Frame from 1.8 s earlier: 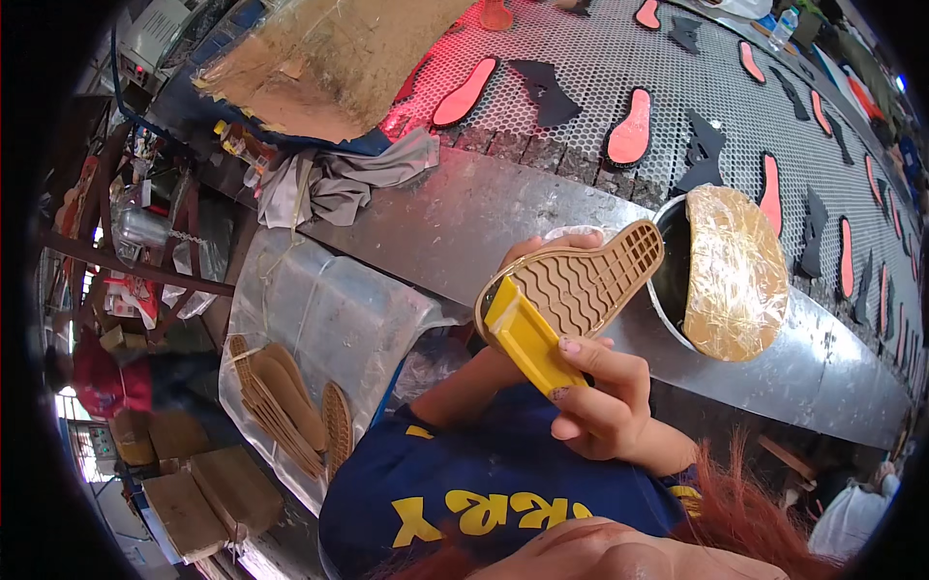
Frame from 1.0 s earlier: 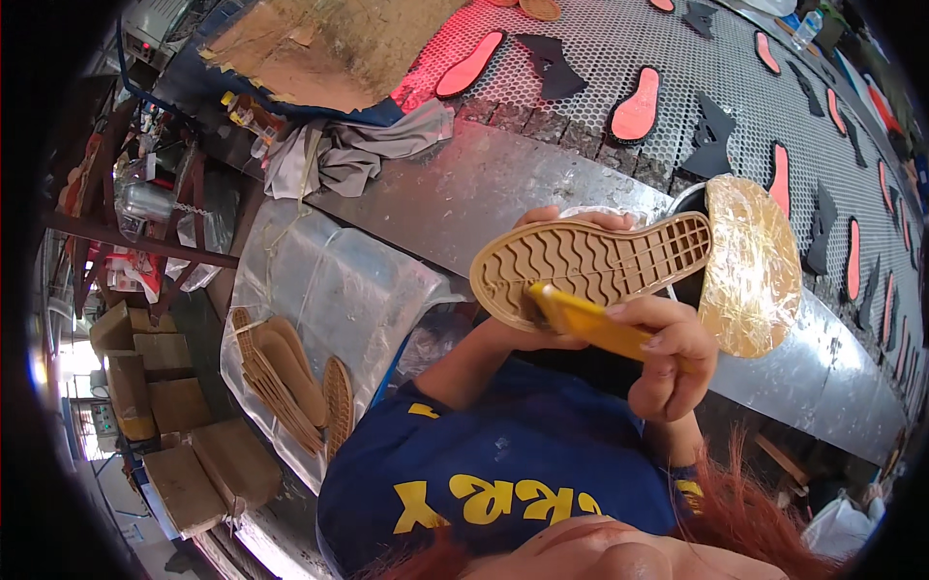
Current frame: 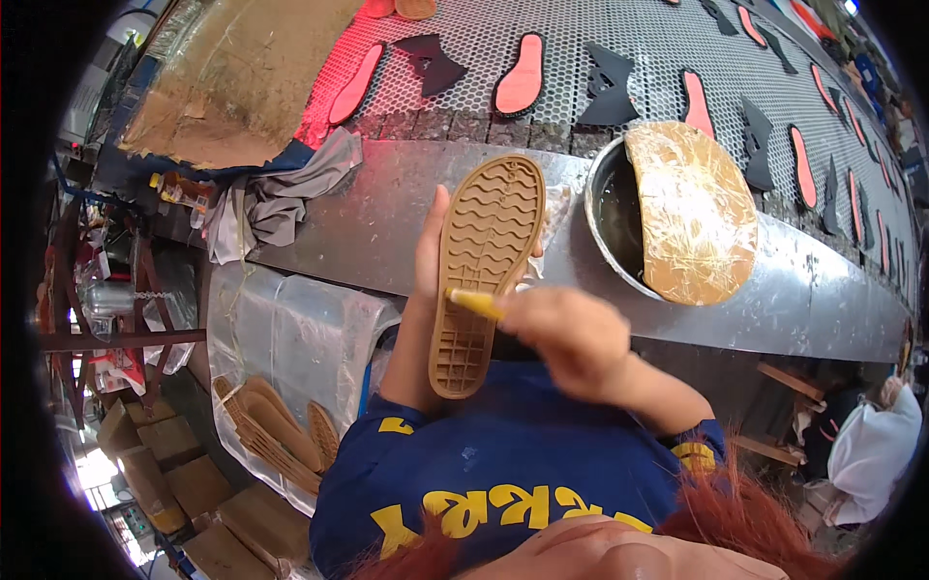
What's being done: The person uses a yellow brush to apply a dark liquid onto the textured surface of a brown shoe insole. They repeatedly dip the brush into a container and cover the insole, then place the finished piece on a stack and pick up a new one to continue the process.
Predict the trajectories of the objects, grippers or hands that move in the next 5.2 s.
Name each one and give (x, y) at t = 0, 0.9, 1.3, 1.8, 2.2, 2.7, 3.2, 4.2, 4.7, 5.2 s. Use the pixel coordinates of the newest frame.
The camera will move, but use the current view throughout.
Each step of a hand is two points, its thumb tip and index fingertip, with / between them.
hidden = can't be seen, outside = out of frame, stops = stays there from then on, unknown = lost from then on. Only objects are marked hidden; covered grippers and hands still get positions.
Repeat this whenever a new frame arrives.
yellow glue brush: (488, 306) (501, 392) (495, 357) (574, 320) (621, 296) (576, 273) (604, 281) (644, 278) (643, 279) (635, 279)
brown textured shoe sole: (483, 268) (515, 289) (503, 291) (358, 236) (358, 283) (419, 250) (439, 240) (505, 282) (532, 293) (491, 295)
left hand: (440, 184)/(526, 193) (453, 216)/(531, 213) (440, 217)/(520, 215) (251, 340)/(254, 244) (348, 371)/(219, 336) (427, 323)/(263, 295) (440, 319)/(294, 273) (562, 393)/(443, 302) (597, 393)/(436, 372) (523, 422)/(466, 287)
right hand: (535, 322)/(513, 313) (547, 409)/(530, 398) (531, 391)/(514, 382) (537, 326)/(540, 311) (546, 256)/(545, 232) (571, 274)/(582, 272) (584, 276)/(585, 273) (599, 235)/(602, 219) (598, 240)/(592, 225) (581, 257)/(576, 246)

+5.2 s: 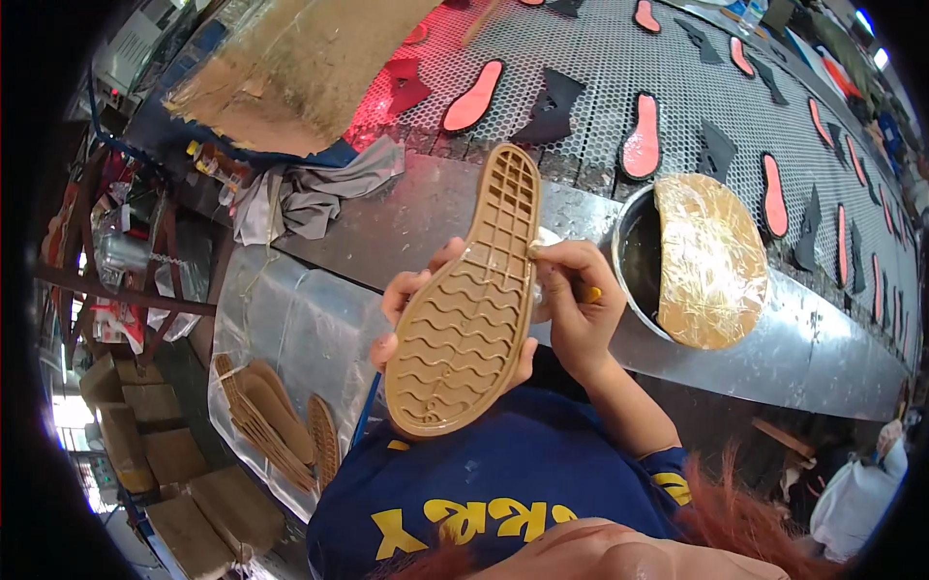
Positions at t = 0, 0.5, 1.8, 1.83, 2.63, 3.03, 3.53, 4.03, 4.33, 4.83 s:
yellow glue brush: (594, 293) (593, 287) (583, 294) (578, 293) (602, 299) (614, 301) (614, 285) (613, 285) (619, 287) (624, 295)
brown textured shoe sole: (472, 304) (438, 253) (522, 43) stops
thick stack of brown soles: (264, 435) (264, 435) (274, 459) (274, 461) (254, 441) (288, 248) (384, 254) stops
small bunch of brown soles: (283, 407) (283, 407) (283, 407) (283, 407) (283, 407) (283, 407) (283, 407) (288, 397) (281, 379) (290, 250)
left hand: (452, 394)/(425, 270) (492, 285)/(423, 224) (247, 384)/(217, 398) (253, 391)/(228, 402) (243, 419)/(229, 417) (289, 263)/(277, 227) (311, 375)/(271, 367) (327, 378)/(307, 391) (313, 377)/(254, 378) (295, 300)/(234, 259)
right hand: (544, 267)/(539, 255) (556, 265)/(554, 244) (613, 290)/(589, 239) (611, 289)/(587, 239) (629, 284)/(596, 280) (633, 281)/(605, 280) (622, 302)/(612, 283) (630, 304)/(613, 289) (635, 312)/(618, 294) (637, 313)/(623, 296)

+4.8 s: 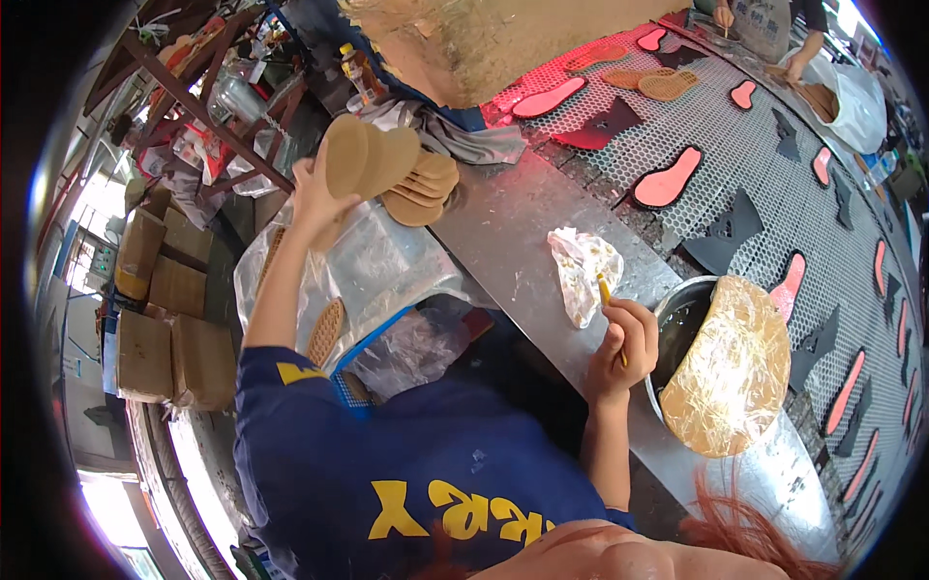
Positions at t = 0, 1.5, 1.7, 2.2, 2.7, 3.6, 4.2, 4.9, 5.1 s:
yellow glue brush: (608, 304) (613, 309) (613, 308) (615, 308) (634, 304) (696, 407) (702, 403) (752, 369) (745, 365)
brown textured shoe sole: (271, 258) (272, 268) (262, 256) (322, 139) (578, 228) (634, 330) (626, 349) stops
small bunch of brown soles: (366, 159) (393, 161) stops
left hand: (349, 200)/(319, 143) (277, 290)/(250, 297) (252, 270)/(235, 271) (324, 119)/(315, 103) (549, 240)/(552, 228) (597, 319)/(634, 355) (578, 340)/(637, 358) (576, 335)/(636, 349) (578, 332)/(637, 351)
right hand: (610, 323)/(610, 310) (638, 346)/(647, 304) (639, 341)/(637, 303) (632, 335)/(630, 309) (625, 333)/(633, 316) (699, 420)/(705, 415) (719, 416)/(723, 408) (771, 422)/(771, 399) (758, 434)/(756, 399)

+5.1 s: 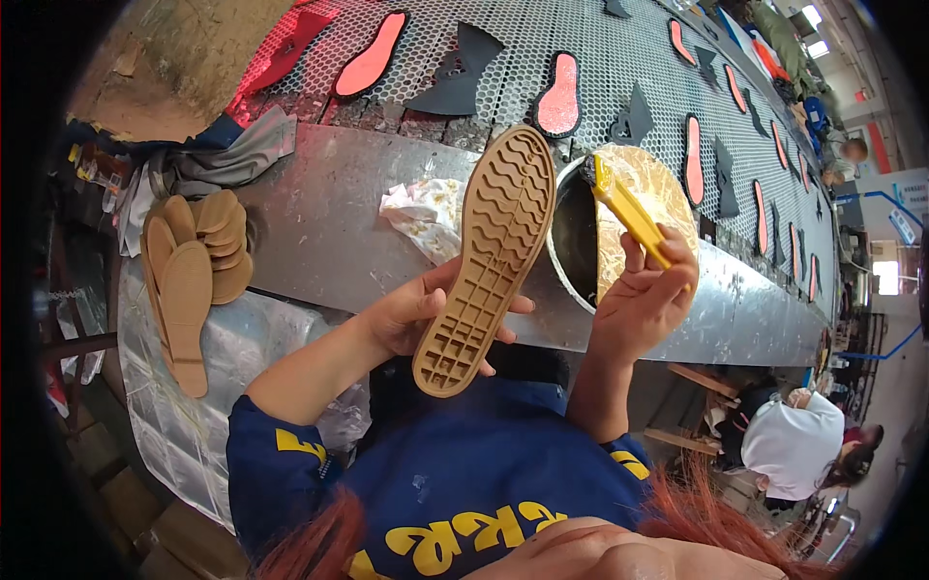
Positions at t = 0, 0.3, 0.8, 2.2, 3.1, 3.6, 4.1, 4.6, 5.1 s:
yellow glue brush: (633, 215) (585, 214) (573, 217) (492, 307) (480, 350) (490, 329) (514, 314) (586, 250) (581, 261)
brown textured shoe sole: (489, 258) (492, 267) (493, 277) (473, 251) (466, 250) (476, 266) (477, 262) (416, 264) (412, 299)
left hand: (438, 291)/(505, 257) (441, 311)/(513, 272) (438, 324)/(516, 293) (418, 253)/(497, 236) (415, 240)/(500, 229) (425, 242)/(501, 234) (433, 251)/(497, 228) (474, 308)/(466, 238) (474, 298)/(449, 233)
right hand: (689, 276)/(663, 241) (604, 299)/(614, 248) (583, 295)/(598, 248) (524, 384)/(537, 338) (546, 404)/(539, 366) (558, 293)/(539, 296) (583, 266)/(562, 275) (617, 264)/(611, 256) (617, 271)/(606, 263)

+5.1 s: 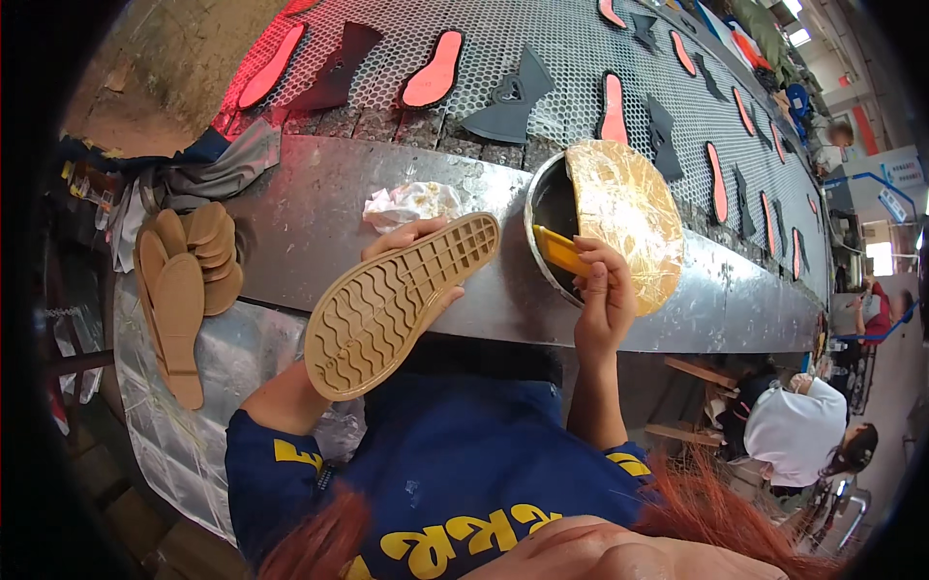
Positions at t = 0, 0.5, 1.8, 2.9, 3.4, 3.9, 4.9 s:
yellow glue brush: (563, 254) (511, 254) (381, 283) (333, 336) (375, 307) (546, 206) (432, 301)
brown textured shoe sole: (395, 302) (380, 281) (364, 297) (394, 277) (385, 276) (402, 242) (410, 255)
left hand: (457, 297)/(428, 234) (445, 272)/(426, 218) (447, 275)/(406, 217) (472, 276)/(477, 237) (470, 279)/(460, 233) (384, 225)/(456, 256) (407, 218)/(475, 231)
right hand: (600, 263)/(588, 256) (548, 296)/(542, 271) (398, 366)/(407, 317) (368, 435)/(361, 376) (409, 364)/(425, 347) (568, 241)/(574, 223) (494, 304)/(478, 300)

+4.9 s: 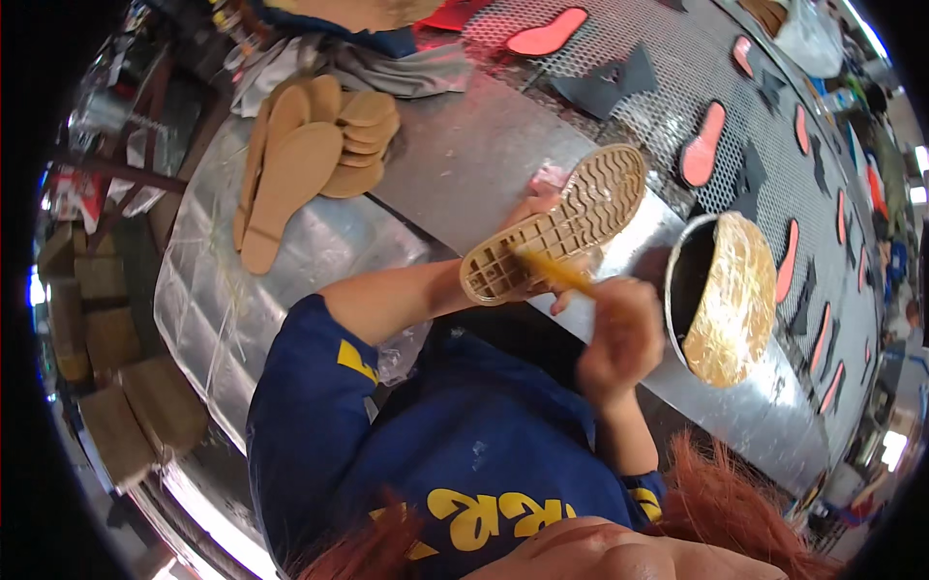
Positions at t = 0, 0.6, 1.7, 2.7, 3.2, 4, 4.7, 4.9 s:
yellow glue brush: (559, 273) (726, 315) (686, 316) (690, 328) (695, 335) (753, 338) (743, 345) (766, 351)
brown textured shoe sole: (563, 225) (637, 240) outside stops
brown textured shoe sole: (292, 188) (292, 188) (294, 178) (625, 281) (619, 270) (645, 295) (643, 279) (644, 288)
left hand: (557, 190)/(612, 229) (613, 188)/(647, 208) (301, 218)/(263, 171) (601, 261)/(639, 297) (602, 265)/(638, 287) (620, 299)/(651, 293) (619, 287)/(656, 280) (620, 299)/(655, 291)
right hand: (609, 298)/(602, 289) (730, 354)/(739, 348) (687, 330)/(689, 325) (692, 329)/(700, 318) (702, 340)/(709, 334) (762, 378)/(770, 366) (755, 385)/(753, 370) (762, 406)/(766, 383)

